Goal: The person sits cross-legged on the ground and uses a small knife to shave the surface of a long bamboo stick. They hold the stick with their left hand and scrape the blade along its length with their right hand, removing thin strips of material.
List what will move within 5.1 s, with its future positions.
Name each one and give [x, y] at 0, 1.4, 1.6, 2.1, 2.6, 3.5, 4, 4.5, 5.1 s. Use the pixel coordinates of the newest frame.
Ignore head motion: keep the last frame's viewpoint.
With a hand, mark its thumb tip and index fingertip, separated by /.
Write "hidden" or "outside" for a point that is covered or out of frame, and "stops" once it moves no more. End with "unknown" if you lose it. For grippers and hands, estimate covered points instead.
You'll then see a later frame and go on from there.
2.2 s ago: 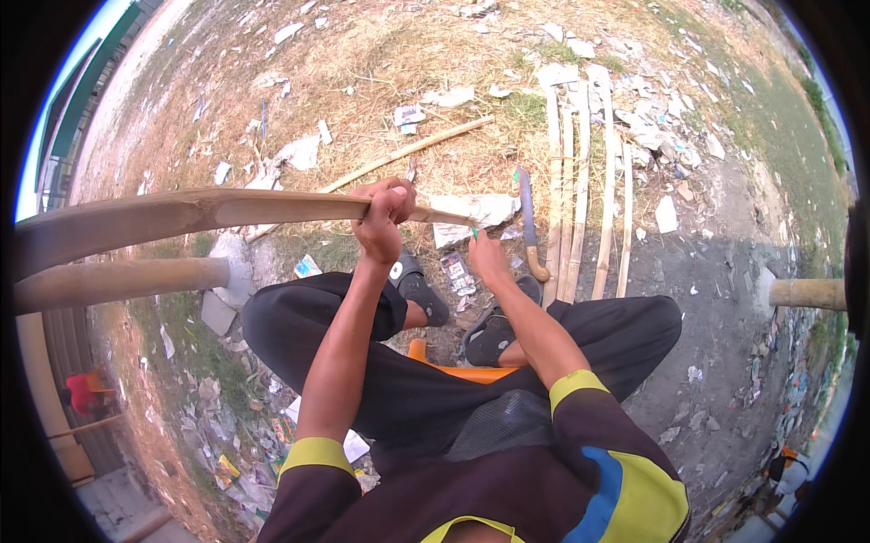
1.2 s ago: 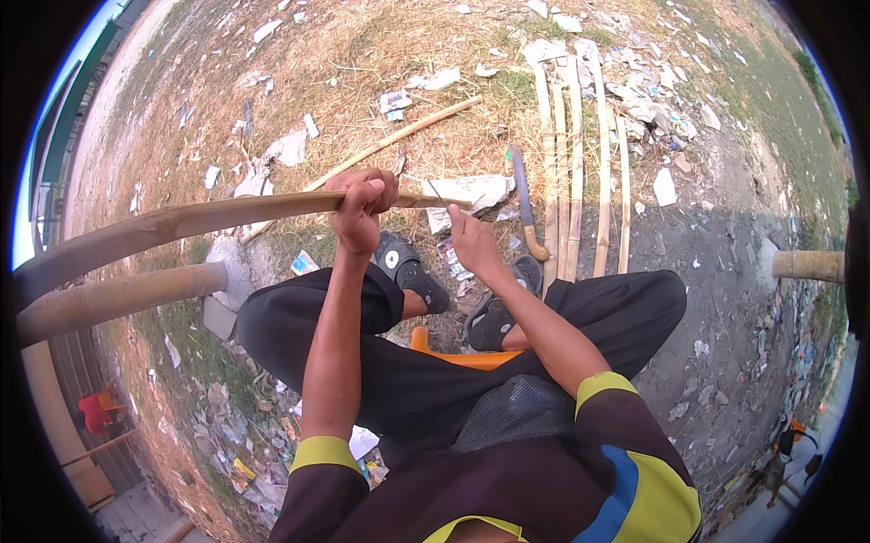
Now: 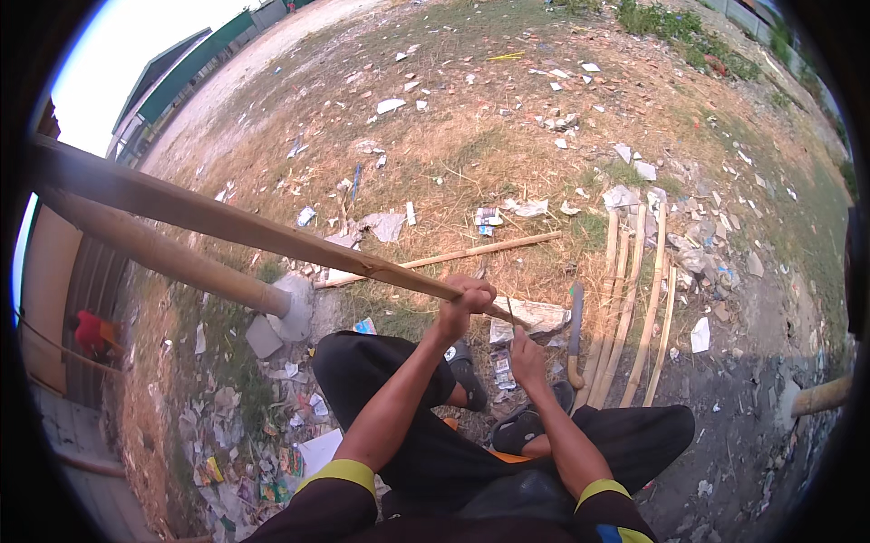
long split bamboo stick: [401, 277] [428, 284] [420, 275] [429, 284] [432, 286] [438, 287] [433, 288] [446, 322] [451, 323]
small green-handled knife: [514, 320] [503, 326] [501, 323] [505, 330] [503, 331] [519, 336] [531, 335] [508, 337] [514, 336]
left hand: [484, 295]/[488, 308] [474, 288]/[454, 302] [464, 279]/[446, 294] [472, 286]/[452, 300] [477, 286]/[458, 300] [481, 285]/[462, 301] [481, 295]/[458, 305] [498, 340]/[473, 326] [503, 339]/[477, 326]
right hand: [522, 331]/[516, 343] [511, 327]/[507, 343] [507, 325]/[505, 343] [510, 328]/[505, 348] [515, 332]/[512, 356] [526, 333]/[517, 356] [537, 332]/[533, 352] [523, 338]/[514, 365] [523, 339]/[514, 363]

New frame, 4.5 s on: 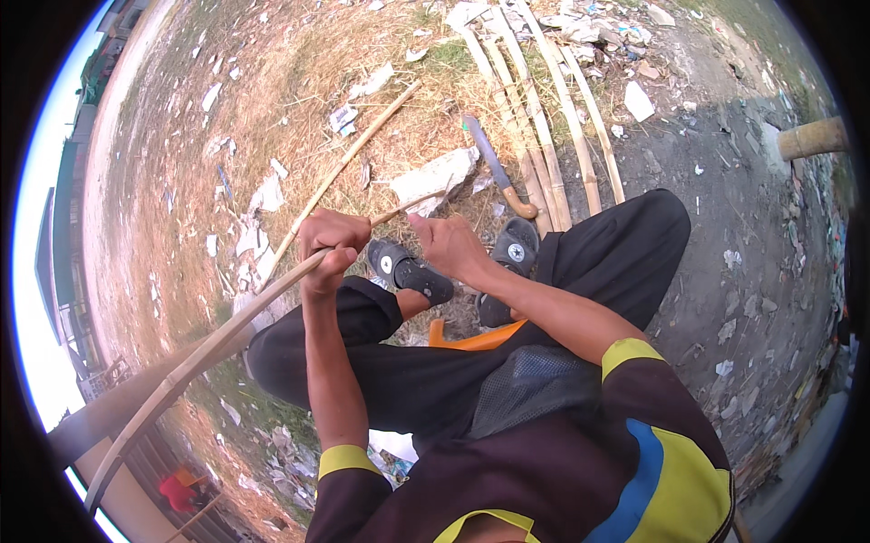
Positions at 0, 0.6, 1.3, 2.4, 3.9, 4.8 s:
long split bamboo stick: [292, 277] [295, 275] [277, 259] [278, 257] [262, 250] [265, 252]
small green-handled knife: [411, 220] [420, 213] [420, 209] [444, 196] [395, 209] [423, 202]
left hand: [353, 255]/[330, 253] [355, 251]/[334, 251] [325, 231]/[315, 242] [321, 229]/[314, 242] [289, 215]/[295, 240] [290, 213]/[299, 237]
right hand: [422, 212]/[440, 241] [429, 211]/[443, 237] [424, 206]/[438, 230] [444, 193]/[460, 216] [395, 206]/[414, 233] [423, 202]/[442, 227]

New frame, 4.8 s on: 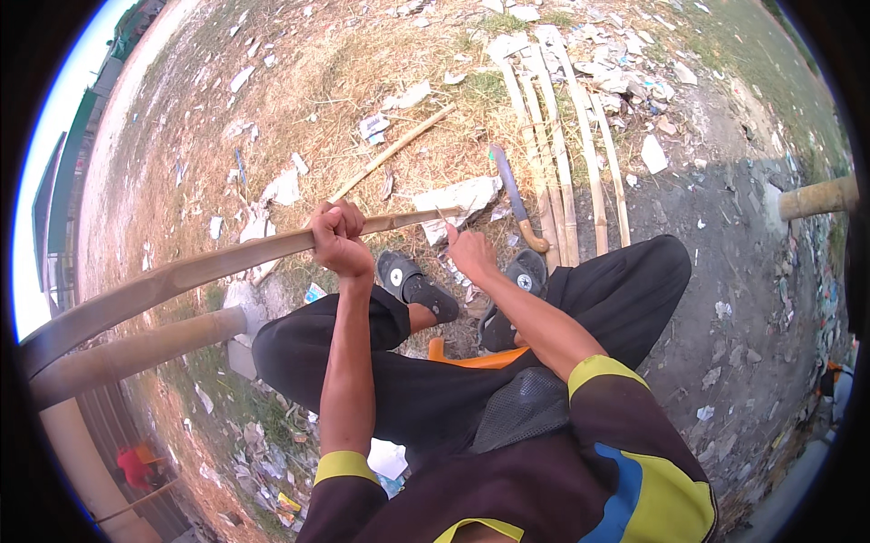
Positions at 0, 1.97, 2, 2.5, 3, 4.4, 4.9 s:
long split bamboo stick: [296, 242] [303, 232] [306, 240] [316, 237] [313, 237] [296, 236] [320, 239]
small green-handled knife: [444, 223] [434, 215] [438, 222] [443, 221] [446, 219] [455, 216] [467, 213]
left hand: [330, 207]/[333, 233] [329, 199]/[340, 224] [331, 200]/[342, 226] [341, 199]/[354, 225] [337, 193]/[350, 219] [316, 202]/[327, 229] [343, 198]/[357, 224]
right hand: [446, 223]/[458, 249] [443, 216]/[458, 241] [444, 219]/[459, 243] [452, 215]/[466, 238] [452, 212]/[466, 235] [460, 214]/[476, 231] [470, 213]/[487, 232]

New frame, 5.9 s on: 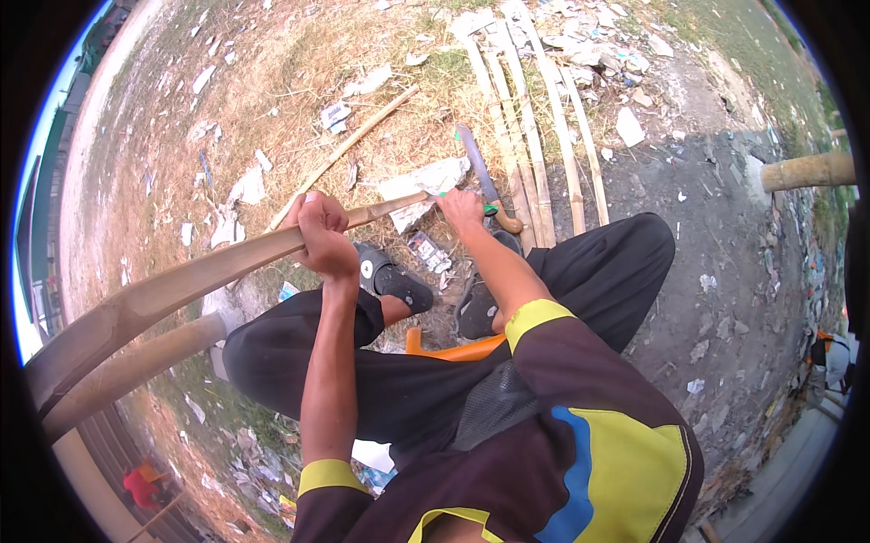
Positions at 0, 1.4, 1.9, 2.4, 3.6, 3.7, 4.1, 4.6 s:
long split bamboo stick: [283, 243] [280, 290] [354, 335] [394, 372] [363, 361] [356, 361] [364, 364] [375, 361]
small green-handled knife: [440, 195] [401, 226] [443, 242] [440, 242] [424, 238] [421, 240] [429, 247] [453, 221]
left hand: [310, 194]/[322, 223] [346, 265]/[320, 267] [404, 310]/[376, 302] [419, 340]/[403, 336] [399, 336]/[387, 327] [396, 335]/[385, 326] [402, 329]/[383, 323] [404, 327]/[383, 324]
right hand: [432, 195]/[455, 203] [414, 217]/[429, 233] [439, 227]/[451, 243] [444, 232]/[460, 243] [425, 236]/[442, 246] [423, 234]/[441, 244] [436, 231]/[448, 242] [451, 217]/[465, 231]

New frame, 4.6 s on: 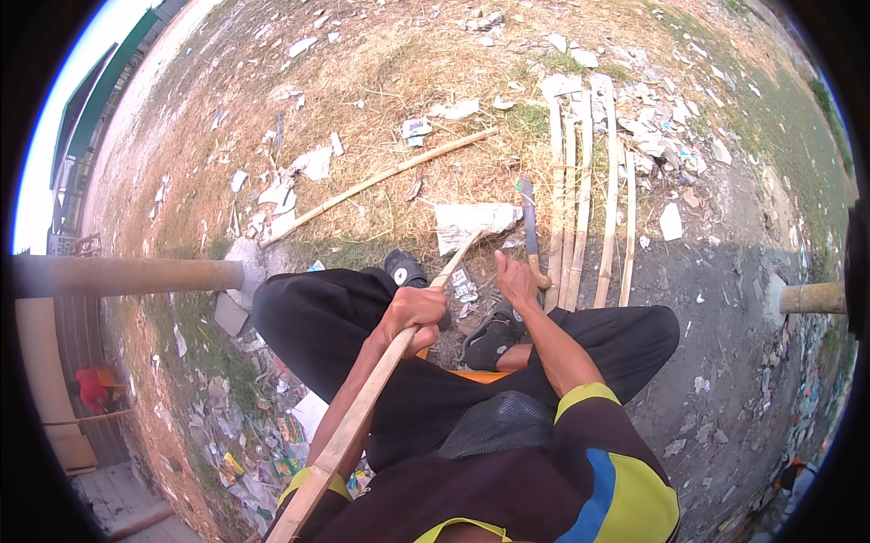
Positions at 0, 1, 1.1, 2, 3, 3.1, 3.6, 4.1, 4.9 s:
long split bamboo stick: [394, 353] [373, 341] [362, 326] [315, 180] [323, 173] [321, 173] [313, 174] [303, 183] [317, 188]
small green-handled knife: [496, 258] [488, 249] [504, 241] [529, 257] [526, 269] stops
machete with curved wooden handle: [530, 233] [530, 233] [530, 233] [530, 233] [520, 213] [491, 224] [473, 241] [465, 234] [477, 240]
left hand: [429, 332]/[413, 323] [420, 311]/[403, 306] [411, 299]/[397, 300] [341, 153]/[360, 190] [354, 148]/[363, 188] [351, 148]/[362, 189] [344, 144]/[356, 185] [342, 156]/[335, 193] [360, 165]/[348, 200]
right hand: [490, 256]/[498, 272] [488, 246]/[503, 260] [496, 236]/[514, 250] [522, 262]/[540, 259] [515, 231]/[529, 231] [495, 243]/[507, 241] [480, 255]/[487, 255] [478, 256]/[484, 260] [484, 264]/[490, 266]

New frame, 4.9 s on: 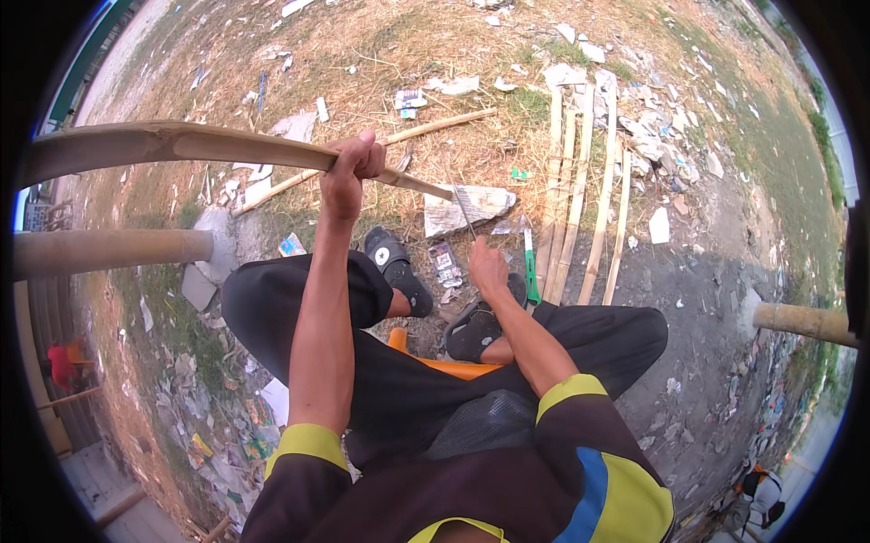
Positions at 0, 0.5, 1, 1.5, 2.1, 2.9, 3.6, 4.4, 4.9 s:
long split bamboo stick: [310, 156] [307, 156] [305, 161] [286, 142] [330, 102] [288, 92] [301, 108] [346, 273] [379, 276]
small green-handled knife: [530, 265] [530, 265] [530, 265] [530, 265] [530, 265] [530, 265] [496, 268] [441, 272] [420, 266]
machete with curved wooden handle: [469, 224] [466, 224] [473, 212] [522, 215] [562, 245] [553, 239] [573, 257] stops
left hand: [363, 134]/[344, 173] [373, 146]/[347, 178] [367, 150]/[343, 181] [331, 128]/[331, 150] [380, 123]/[370, 117] [341, 98]/[335, 94] [405, 98]/[387, 81] [319, 276]/[316, 263] [344, 235]/[352, 265]
right hand: [472, 250]/[478, 252] [469, 244]/[477, 247] [469, 238]/[474, 239] [516, 231]/[519, 236] [538, 259]/[552, 254] [526, 260]/[529, 260] [543, 277]/[547, 280] [451, 314]/[451, 291] [436, 301]/[423, 287]

